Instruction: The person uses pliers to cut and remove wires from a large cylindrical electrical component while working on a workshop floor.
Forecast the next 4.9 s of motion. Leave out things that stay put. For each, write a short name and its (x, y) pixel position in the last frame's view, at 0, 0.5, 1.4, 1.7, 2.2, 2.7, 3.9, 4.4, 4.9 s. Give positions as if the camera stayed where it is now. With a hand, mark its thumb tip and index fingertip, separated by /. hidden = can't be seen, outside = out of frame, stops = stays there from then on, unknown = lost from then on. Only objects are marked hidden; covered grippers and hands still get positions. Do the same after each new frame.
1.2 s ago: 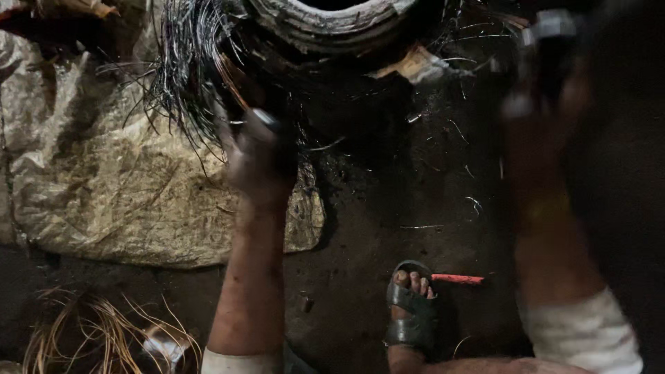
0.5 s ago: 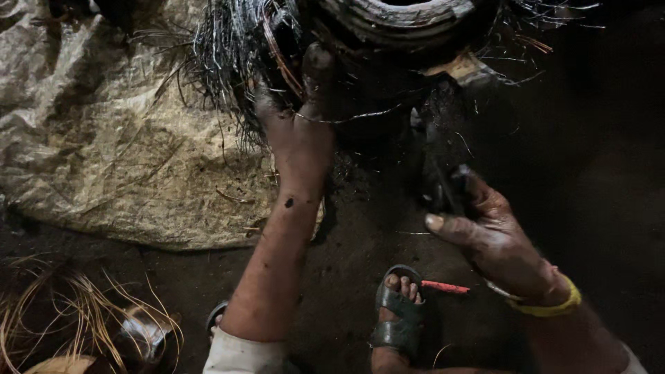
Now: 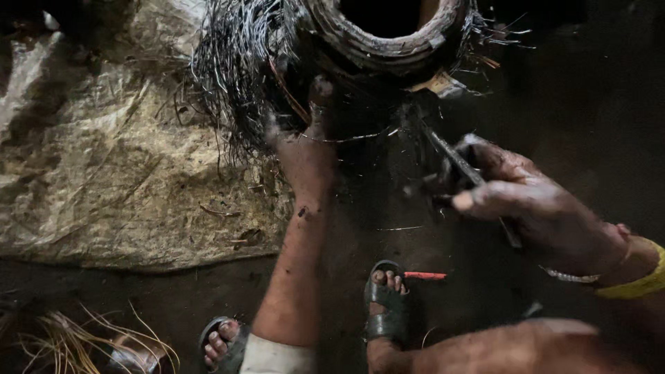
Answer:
metal pliers with dark handles: (447, 158) (429, 168) (423, 168) (582, 113) (352, 131) (377, 175) (524, 88) (422, 169) (425, 163)
left hand: (303, 136)/(321, 87) (366, 170)/(362, 146) (369, 134)/(362, 128) (342, 132)/(346, 137) (308, 138)/(325, 149) (366, 116)/(366, 118) (384, 112)/(385, 113) (383, 134)/(383, 121) (391, 134)/(386, 126)
right hand: (468, 205)/(447, 181) (428, 183)/(418, 169) (418, 190)/(423, 184) (592, 123)/(555, 131) (388, 131)/(386, 82) (397, 157)/(393, 115) (474, 137)/(491, 108) (421, 202)/(409, 177) (423, 192)/(407, 161)

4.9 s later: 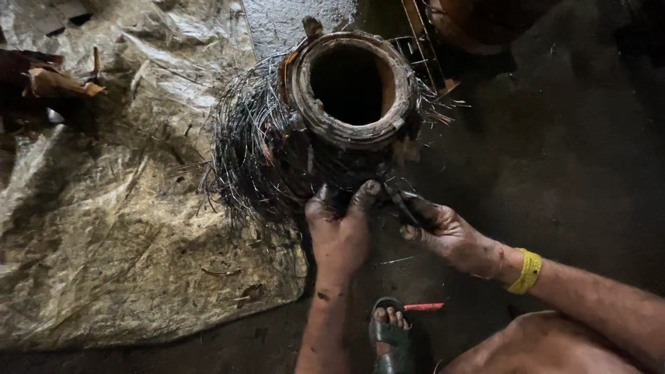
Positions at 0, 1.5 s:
left hand: (372, 188)/(367, 180) (358, 172)/(305, 156)
right hand: (407, 232)/(389, 205) (418, 238)/(425, 232)

